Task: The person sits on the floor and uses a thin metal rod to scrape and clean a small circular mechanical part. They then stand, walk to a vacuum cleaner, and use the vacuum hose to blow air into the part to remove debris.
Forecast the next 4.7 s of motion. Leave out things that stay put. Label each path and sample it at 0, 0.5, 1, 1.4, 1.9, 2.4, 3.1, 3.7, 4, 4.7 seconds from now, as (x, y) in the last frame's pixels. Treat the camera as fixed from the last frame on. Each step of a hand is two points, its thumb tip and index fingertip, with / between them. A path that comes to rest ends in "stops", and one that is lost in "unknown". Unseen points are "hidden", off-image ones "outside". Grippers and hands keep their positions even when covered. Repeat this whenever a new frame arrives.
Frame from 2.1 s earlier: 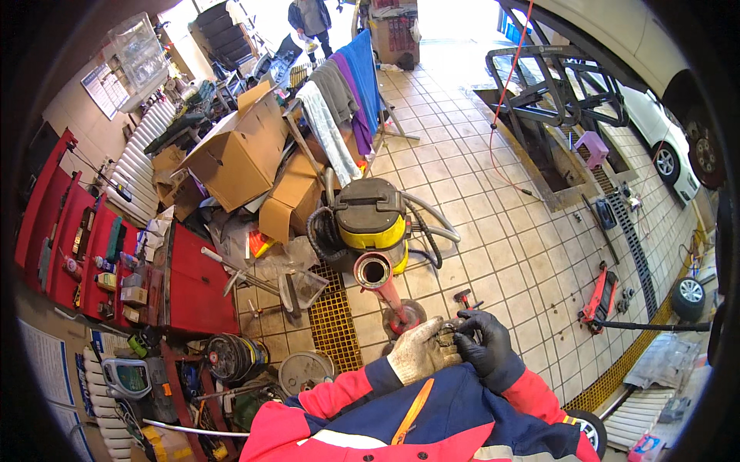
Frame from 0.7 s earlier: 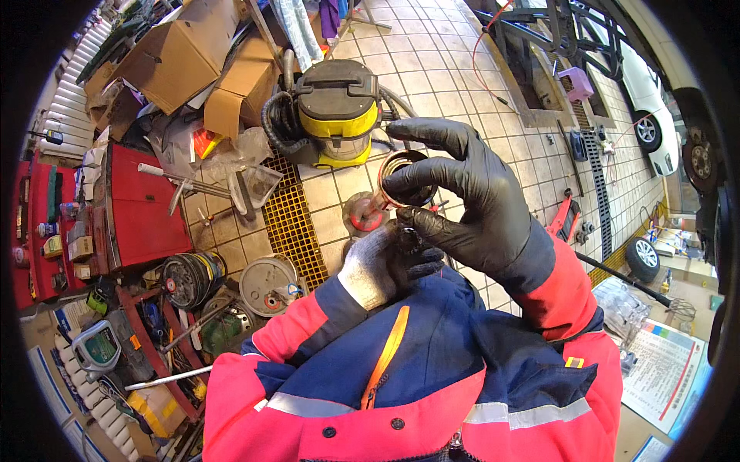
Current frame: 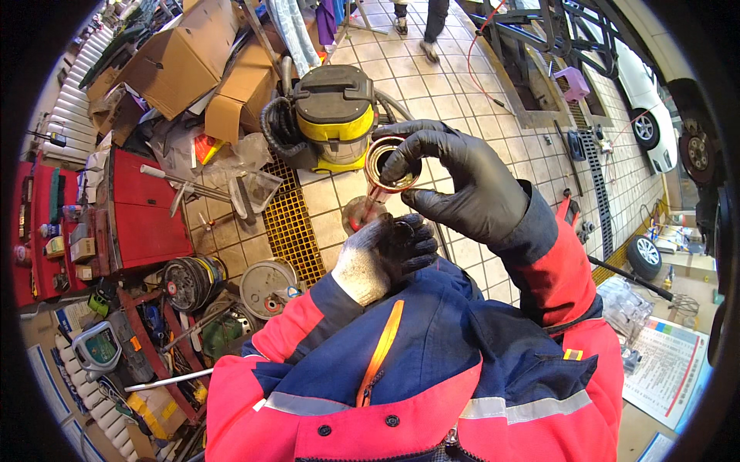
small greasy ball bearing: (402, 232) (402, 235) (399, 233) (396, 230) (389, 228) (384, 231) (391, 223) (377, 222) (373, 220) (371, 226)
left hand: (385, 212)/(417, 221) (382, 211)/(419, 221) (382, 207)/(413, 224) (386, 207)/(404, 219) (366, 207)/(405, 213) (360, 210)/(400, 211) (364, 207)/(399, 208) (351, 206)/(388, 205) stops
right hand: (398, 198)/(394, 174) (395, 194)/(393, 176) (407, 201)/(392, 181) (402, 187)/(403, 184) (399, 183)/(398, 183) (391, 178)/(396, 167) (392, 169)/(393, 166) (378, 166)/(364, 161) (387, 169)/(383, 163) (393, 182)/(375, 173)

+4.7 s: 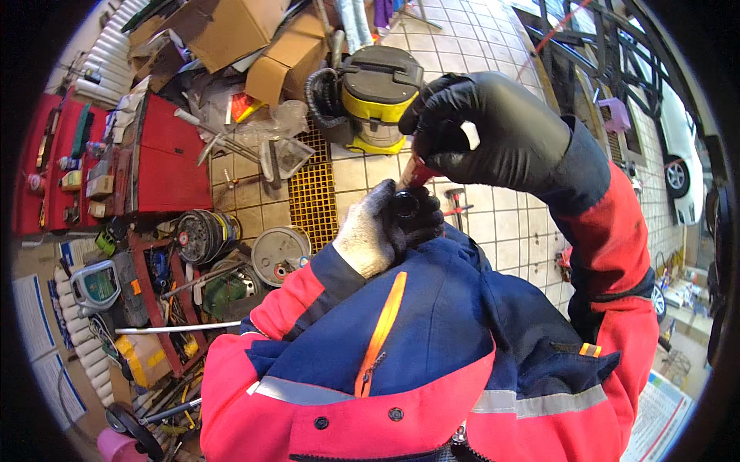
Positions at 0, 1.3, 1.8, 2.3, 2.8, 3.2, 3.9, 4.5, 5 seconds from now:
small greasy ball bearing: (405, 206) (410, 206) (411, 207) (413, 208) (416, 212) (408, 216) (411, 225) (415, 221) (427, 217)
left hand: (384, 181)/(424, 190) (388, 181)/(428, 193) (393, 176)/(429, 187) (391, 180)/(433, 199) (392, 179)/(436, 196) (377, 179)/(432, 202) (382, 196)/(428, 207) (385, 195)/(430, 200) (403, 185)/(447, 203)
right hand: (443, 160)/(426, 147) (430, 159)/(429, 150) (432, 166)/(425, 154) (444, 165)/(439, 159) (448, 166)/(426, 154) (444, 166)/(431, 152) (429, 163)/(431, 157) (446, 176)/(453, 170) (450, 185)/(452, 182)

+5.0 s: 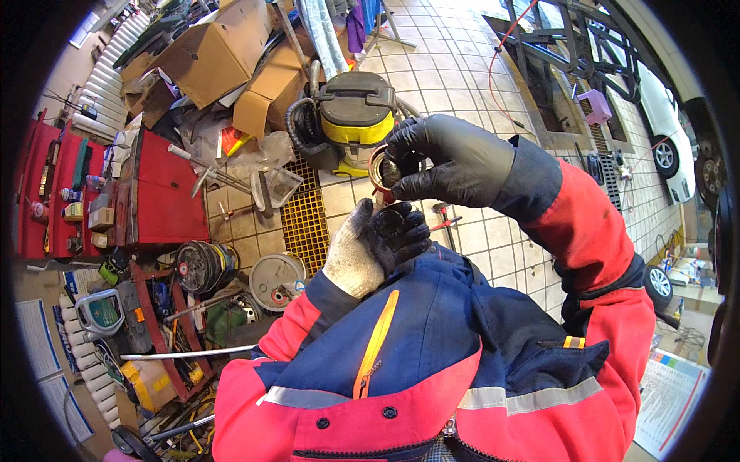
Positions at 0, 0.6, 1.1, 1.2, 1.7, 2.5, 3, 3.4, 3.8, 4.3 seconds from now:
small greasy ball bearing: (390, 223) (388, 218) (383, 221) (384, 223) (416, 230) (420, 229) (423, 228) (419, 228) (418, 222) (411, 225)
small metal ring: hidden (384, 170) (430, 132) (464, 145) (421, 220) (422, 218) (422, 217) hidden hidden hidden
left hand: (364, 196)/(408, 209) (363, 191)/(408, 204) (355, 195)/(403, 207) (355, 196)/(408, 205) (395, 207)/(412, 212) (398, 207)/(429, 214) (401, 205)/(429, 209) (399, 204)/(428, 209) (391, 192)/(429, 203) (387, 192)/(425, 206)
right hand: (394, 188)/(399, 186) (385, 185)/(394, 181) (428, 151)/(420, 133) (457, 166)/(460, 159) (419, 244)/(425, 230) (416, 238)/(419, 230) (411, 230)/(415, 214) (416, 228)/(411, 214) (469, 181)/(453, 174) (406, 176)/(391, 152)

